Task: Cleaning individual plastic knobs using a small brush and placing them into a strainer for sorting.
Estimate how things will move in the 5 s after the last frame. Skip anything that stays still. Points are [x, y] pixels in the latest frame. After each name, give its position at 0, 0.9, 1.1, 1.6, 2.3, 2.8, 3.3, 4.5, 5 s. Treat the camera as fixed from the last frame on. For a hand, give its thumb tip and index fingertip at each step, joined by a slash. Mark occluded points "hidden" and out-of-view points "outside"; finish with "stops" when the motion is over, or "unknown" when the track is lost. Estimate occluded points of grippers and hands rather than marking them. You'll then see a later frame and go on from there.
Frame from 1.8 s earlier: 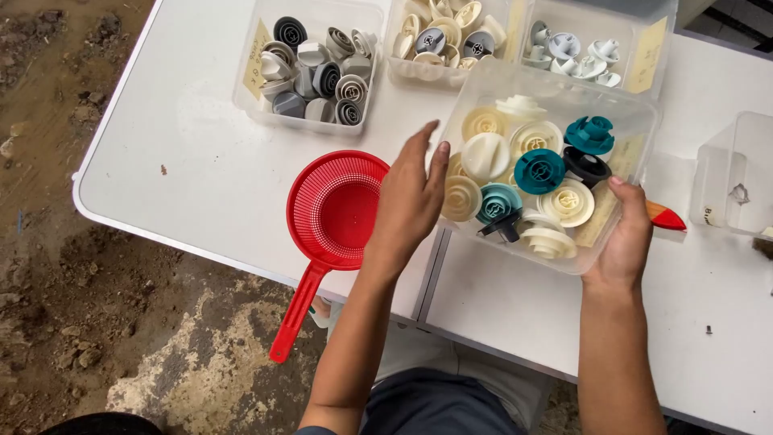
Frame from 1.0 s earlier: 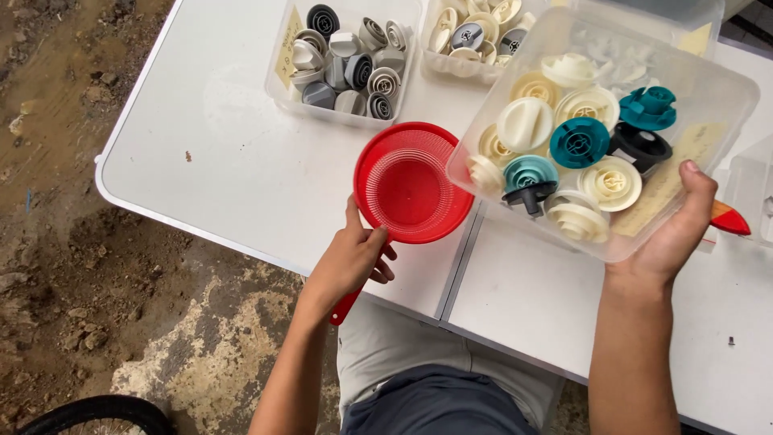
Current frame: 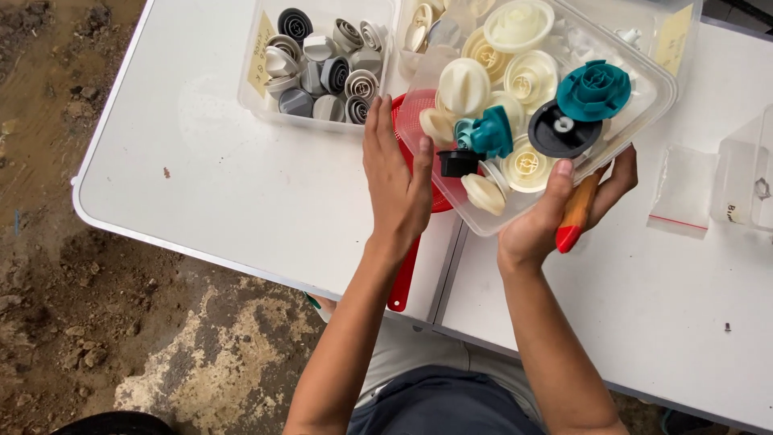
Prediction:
red plastic strainer: [418, 155] [418, 155] [418, 155] [418, 155] [418, 155] [418, 155] [450, 141] [415, 187] [377, 194]
clear square plastic container: [535, 103] [485, 104] [479, 98] [488, 89] [497, 81] [552, 95] [628, 170] [568, 180] [568, 180]
wooden brush with red tip: [580, 203] [541, 198] [539, 201] [554, 198] [551, 181] [607, 200] [736, 218] [574, 184] [525, 174]
pile of cream, teal and black knobs: [519, 106] [453, 131] [449, 139] [440, 136] [440, 136] [440, 136] [440, 139] [415, 182] [379, 187]
left hand: [422, 138]/[387, 97] [434, 145]/[378, 106] [427, 146]/[380, 104] [434, 149]/[402, 105] [465, 217]/[474, 169] [455, 169]/[421, 129] [431, 186]/[380, 122] [434, 246]/[389, 166] [395, 230]/[355, 177]
right hand: [563, 167]/[618, 134] [477, 186]/[566, 166] [473, 187]/[561, 170] [476, 181]/[568, 183] [476, 162]/[564, 164] [519, 178]/[625, 194] [704, 183]/[717, 173] [555, 169]/[545, 161] [498, 167]/[499, 132]

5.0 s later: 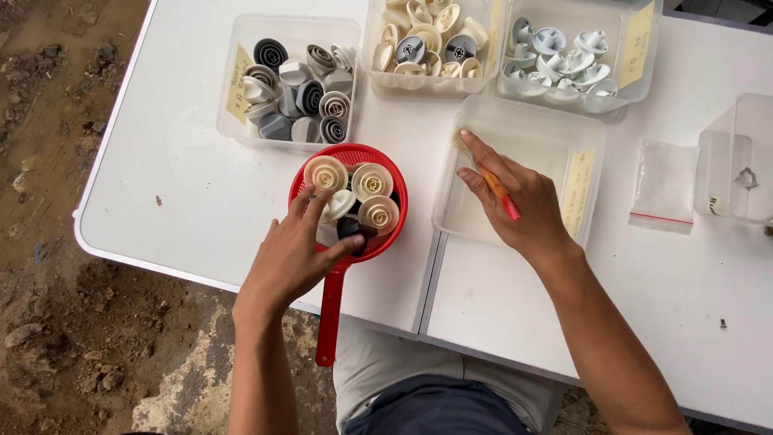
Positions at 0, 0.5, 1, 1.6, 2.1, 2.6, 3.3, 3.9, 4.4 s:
wooden brush with red tip: [490, 179] [535, 186] [561, 196] [614, 181] [602, 188] [624, 214] [569, 210] [572, 217] [586, 229]
cream round plastic knob: [325, 176] [358, 187] [488, 159] [481, 154] [498, 111] [508, 173] [515, 177] [509, 184] [504, 181]
left hand: [367, 241]/[330, 192] [309, 175]/[308, 170] [429, 157]/[429, 144] [428, 161]/[437, 154] [446, 124]/[443, 108] [491, 171]/[471, 117] [504, 181]/[471, 124] [499, 187]/[464, 139] [495, 187]/[466, 141]
right hand: [464, 174]/[462, 140] [507, 190]/[504, 176] [540, 198]/[534, 179] [591, 173]/[588, 152] [580, 172]/[568, 157] [579, 185]/[570, 176] [529, 194]/[525, 173] [539, 203]/[530, 181] [542, 205]/[529, 194]

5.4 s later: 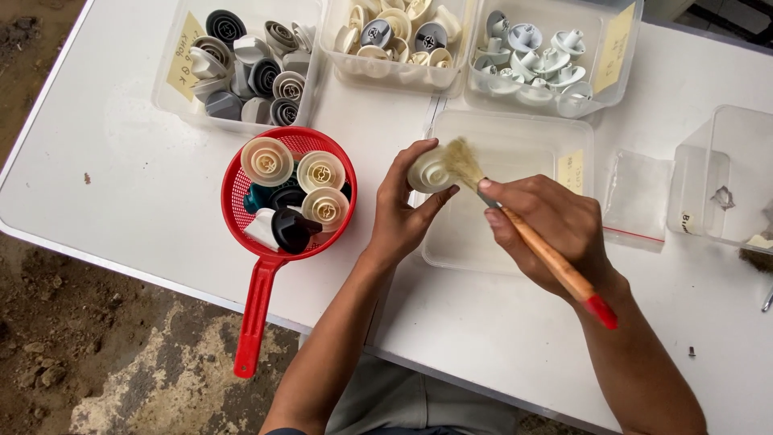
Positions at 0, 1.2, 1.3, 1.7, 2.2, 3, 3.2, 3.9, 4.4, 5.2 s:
wooden brush with red tip: [527, 233] [508, 244] [515, 246] [502, 251] [527, 235] [520, 248] [537, 247] [552, 231] [514, 243] [513, 239]
cream round plastic knob: [431, 170] [441, 169] [441, 169] [435, 169] [436, 174] [441, 175] [446, 176] [438, 174] stops
left hand: [454, 187]/[430, 139] [458, 190]/[436, 136] [456, 189]/[434, 134] [453, 190]/[419, 126] [457, 198]/[426, 129] [458, 198]/[433, 133] [461, 204]/[433, 136] [458, 200]/[433, 151] [432, 198]/[441, 142] [432, 192]/[435, 139]
right hand: [491, 207]/[482, 191] [469, 220]/[455, 215] [479, 220]/[465, 219] [466, 222]/[460, 218] [492, 205]/[481, 196] [484, 217]/[472, 207] [500, 213]/[494, 212] [515, 203]/[509, 185] [477, 214]/[470, 212] [483, 207]/[476, 199]

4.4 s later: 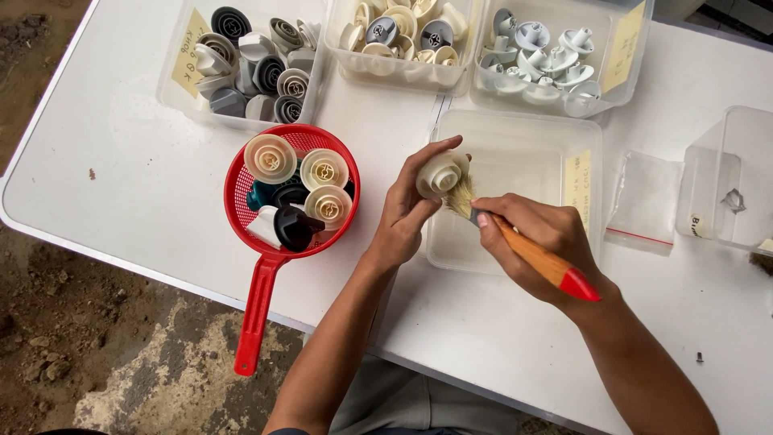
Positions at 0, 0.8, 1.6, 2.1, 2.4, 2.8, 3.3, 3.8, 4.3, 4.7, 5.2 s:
wooden brush with red tip: [519, 243] [519, 239] [553, 237] [556, 230] [525, 248] [591, 217] [585, 210] [569, 228] [550, 237] [552, 234] [542, 243]
cream round plastic knob: [442, 175] [442, 174] [447, 174] [447, 168] [452, 165] [451, 161] [465, 173] [454, 174] [445, 183] [460, 190] [442, 200]
left hand: [436, 197]/[446, 140] [437, 190]/[441, 137] [458, 196]/[444, 137] [451, 188]/[435, 137] [455, 192]/[440, 132] [450, 191]/[436, 132] [464, 200]/[457, 143] [448, 198]/[440, 134] [433, 199]/[430, 151] [444, 194]/[457, 156] [411, 193]/[438, 170]
right hand: [482, 213]/[475, 211] [488, 206]/[481, 198] [509, 208]/[514, 199] [515, 198]/[517, 190] [487, 213]/[486, 210] [545, 185]/[533, 183] [545, 182]/[525, 175] [524, 194]/[519, 195] [511, 208]/[501, 210] [505, 213]/[507, 201] [492, 230]/[491, 213]

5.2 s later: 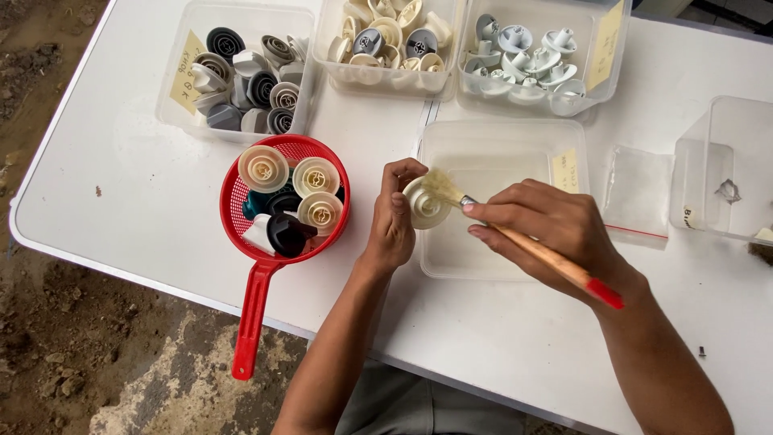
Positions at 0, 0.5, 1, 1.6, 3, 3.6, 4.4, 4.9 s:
wooden brush with red tip: [522, 239] [515, 237] [533, 242] [537, 221] [535, 239] [535, 228] [515, 243] [527, 247]
cream round plastic knob: [426, 202] [424, 195] [424, 176] [440, 174] [430, 177] [437, 173] stops
left hand: [394, 196]/[423, 173] [397, 176]/[421, 169] [397, 182]/[422, 144] [437, 192]/[431, 145] [402, 172]/[424, 141] [407, 175]/[420, 141] [420, 178]/[423, 146] [402, 173]/[411, 142]
right hand: [474, 229]/[470, 212] [471, 221]/[470, 206] [489, 213]/[478, 208] [498, 201]/[498, 185] [488, 213]/[484, 213] [493, 203]/[490, 194] [480, 215]/[479, 219] [486, 217]/[484, 224]

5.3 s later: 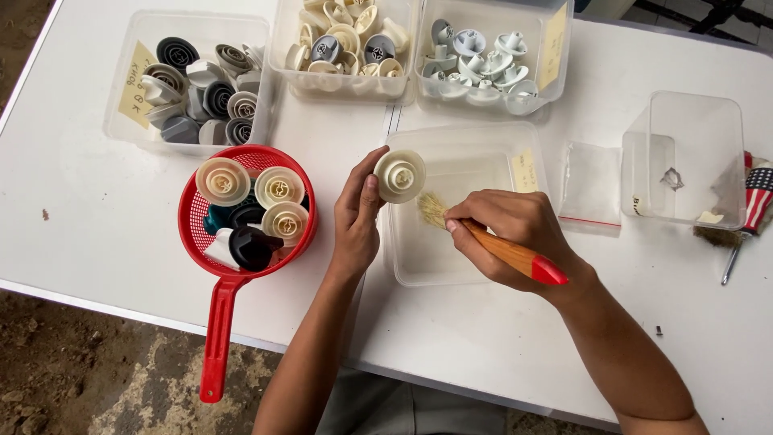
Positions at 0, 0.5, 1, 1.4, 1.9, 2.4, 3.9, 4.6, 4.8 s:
wooden brush with red tip: [492, 243] [490, 240] [486, 234] [491, 236] [484, 233] [481, 236] [480, 239] [472, 247] [482, 247]
right hand: [451, 219]/[452, 226] [450, 214]/[444, 212] [447, 209]/[443, 201] [453, 208]/[450, 202] [447, 208]/[443, 198] [442, 213]/[439, 200] [447, 215]/[440, 204] [444, 222]/[447, 228] [448, 218]/[442, 214]

